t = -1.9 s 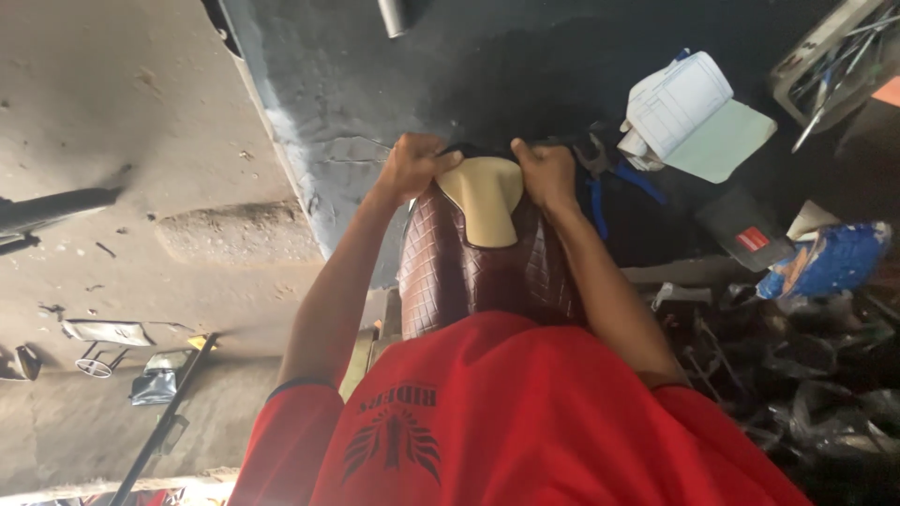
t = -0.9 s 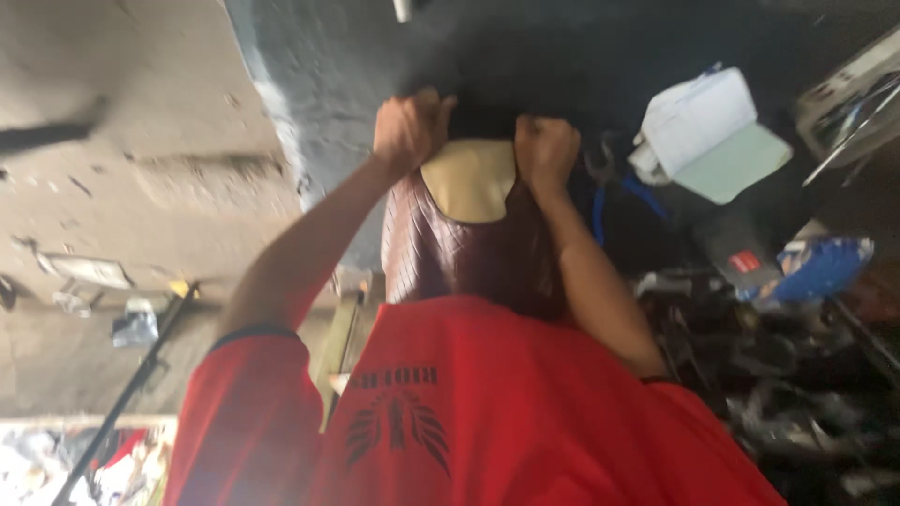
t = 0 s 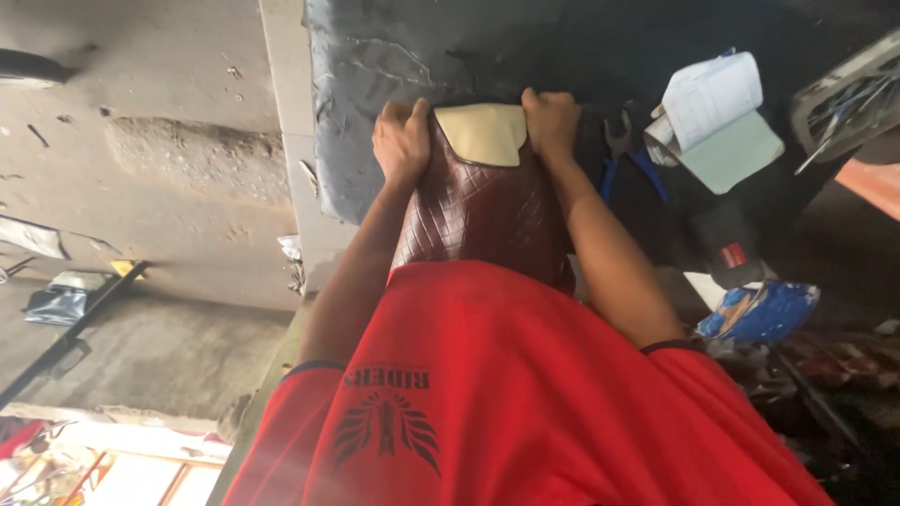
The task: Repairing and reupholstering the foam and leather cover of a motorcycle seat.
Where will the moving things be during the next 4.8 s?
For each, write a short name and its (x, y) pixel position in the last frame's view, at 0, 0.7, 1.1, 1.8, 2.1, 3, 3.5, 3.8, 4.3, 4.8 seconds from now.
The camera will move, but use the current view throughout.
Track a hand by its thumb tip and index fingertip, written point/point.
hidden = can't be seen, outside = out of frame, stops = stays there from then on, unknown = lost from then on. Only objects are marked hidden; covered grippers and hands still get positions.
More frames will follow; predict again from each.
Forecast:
motorcycle seat with brown and beige leather cover: (481, 200) (472, 193) (474, 198) (480, 180) (480, 174) (477, 209) (485, 224) (486, 245) (482, 216) (484, 209)
left hand: (423, 107)/(415, 115) (399, 85)/(398, 119) (419, 109)/(406, 109) (473, 112)/(465, 99) (469, 105)/(462, 107) (412, 145)/(408, 146) (417, 151)/(424, 147) (406, 161)/(421, 169) (460, 293)/(440, 266) (414, 209)/(387, 185)
right hand: (526, 95)/(529, 115) (540, 91)/(540, 117) (541, 73)/(544, 98) (487, 115)/(493, 98) (490, 103)/(492, 100) (529, 128)/(521, 114) (544, 138)/(532, 148) (556, 148)/(555, 177) (519, 302)/(546, 274) (463, 172)/(483, 147)

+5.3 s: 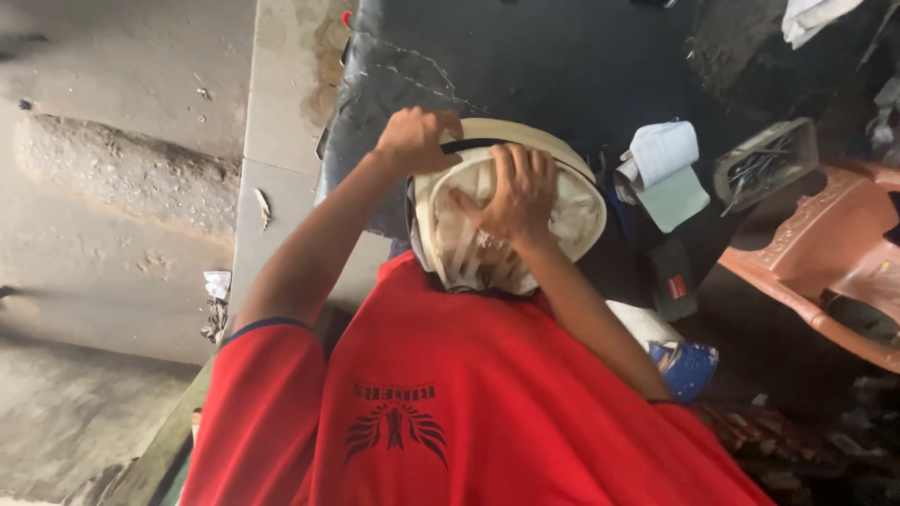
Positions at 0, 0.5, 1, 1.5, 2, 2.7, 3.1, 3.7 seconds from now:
motorcycle seat with brown and beige leather cover: (503, 205) (504, 218) (501, 238) (494, 238) (488, 255) (485, 240) (483, 241) (473, 228)
left hand: (459, 159)/(460, 132) (473, 165)/(465, 138) (474, 186)/(495, 161) (501, 192)/(515, 174) (493, 188)/(509, 180) (494, 196)/(507, 169) (518, 199)/(539, 179) (492, 177)/(507, 152)
right hand: (448, 190)/(492, 149) (456, 187)/(494, 153) (454, 213)/(499, 181) (446, 227)/(482, 190) (445, 244)/(479, 206) (454, 239)/(497, 202) (460, 228)/(498, 191) (445, 211)/(476, 180)

